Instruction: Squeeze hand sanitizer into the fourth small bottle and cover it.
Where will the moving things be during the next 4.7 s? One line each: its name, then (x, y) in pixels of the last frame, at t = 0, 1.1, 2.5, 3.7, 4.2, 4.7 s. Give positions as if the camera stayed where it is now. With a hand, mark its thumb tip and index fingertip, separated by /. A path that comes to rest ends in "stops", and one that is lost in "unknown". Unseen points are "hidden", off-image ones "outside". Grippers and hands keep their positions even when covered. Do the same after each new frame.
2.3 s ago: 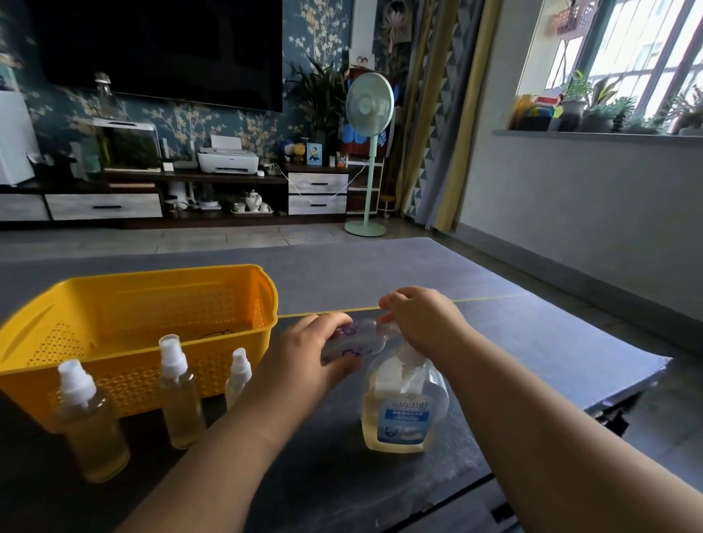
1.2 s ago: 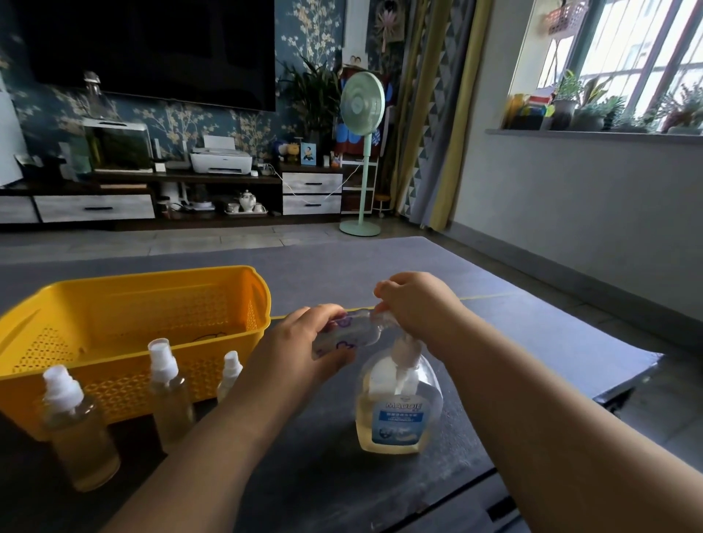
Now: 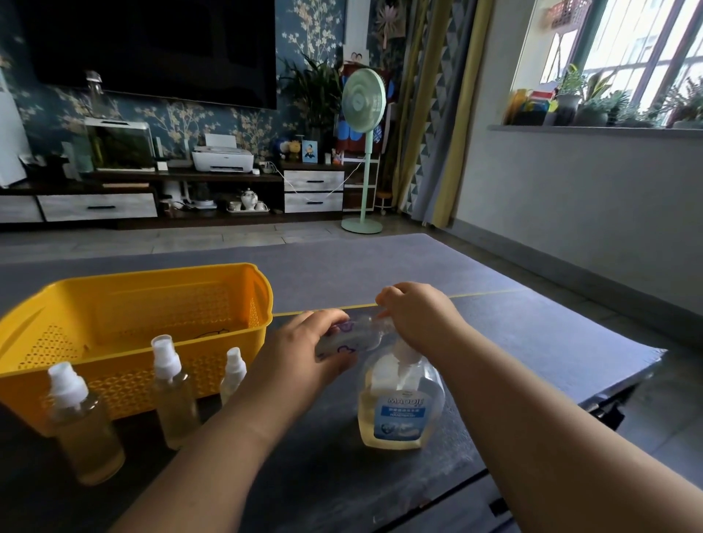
right hand: (394, 297)/(388, 306) (387, 296)/(384, 312) (393, 295)/(386, 290) (388, 290)/(382, 307) (385, 276)/(385, 295) (391, 294)/(386, 310)

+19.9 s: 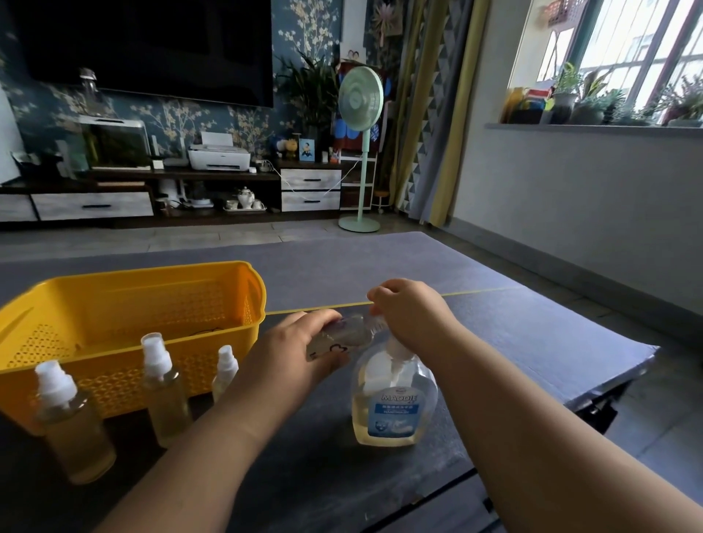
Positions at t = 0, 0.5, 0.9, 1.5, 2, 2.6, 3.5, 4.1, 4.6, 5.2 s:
right hand: (379, 291)/(374, 306) (381, 279)/(376, 291) (380, 292)/(375, 305) (382, 288)/(375, 300) (383, 279)/(379, 294) (382, 290)/(374, 301) (384, 292)/(378, 305) (381, 289)/(375, 303) (382, 280)/(377, 297) (382, 295)/(373, 306)

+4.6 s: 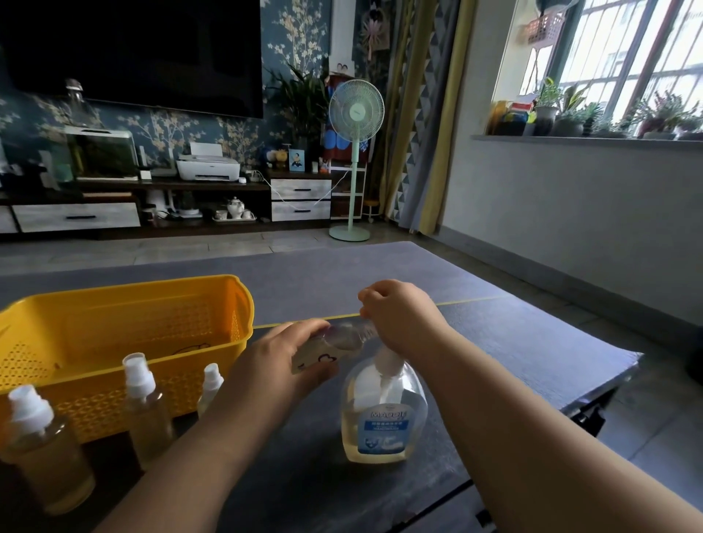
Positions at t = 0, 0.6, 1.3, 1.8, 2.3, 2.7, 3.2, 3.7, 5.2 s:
small clear bottle with purple markings: (328, 344) (328, 353) (330, 356) (324, 353) (233, 385) outside outside outside outside
left hand: (338, 356)/(333, 311) (337, 362)/(335, 320) (339, 359)/(337, 325) (331, 366)/(322, 329) (237, 402)/(225, 369) outside outside outside outside
right hand: (370, 293)/(365, 311) (371, 309)/(361, 319) (367, 304)/(362, 318) (367, 281)/(365, 292) (285, 291)/(280, 298) (87, 376)/(78, 370) outside outside outside

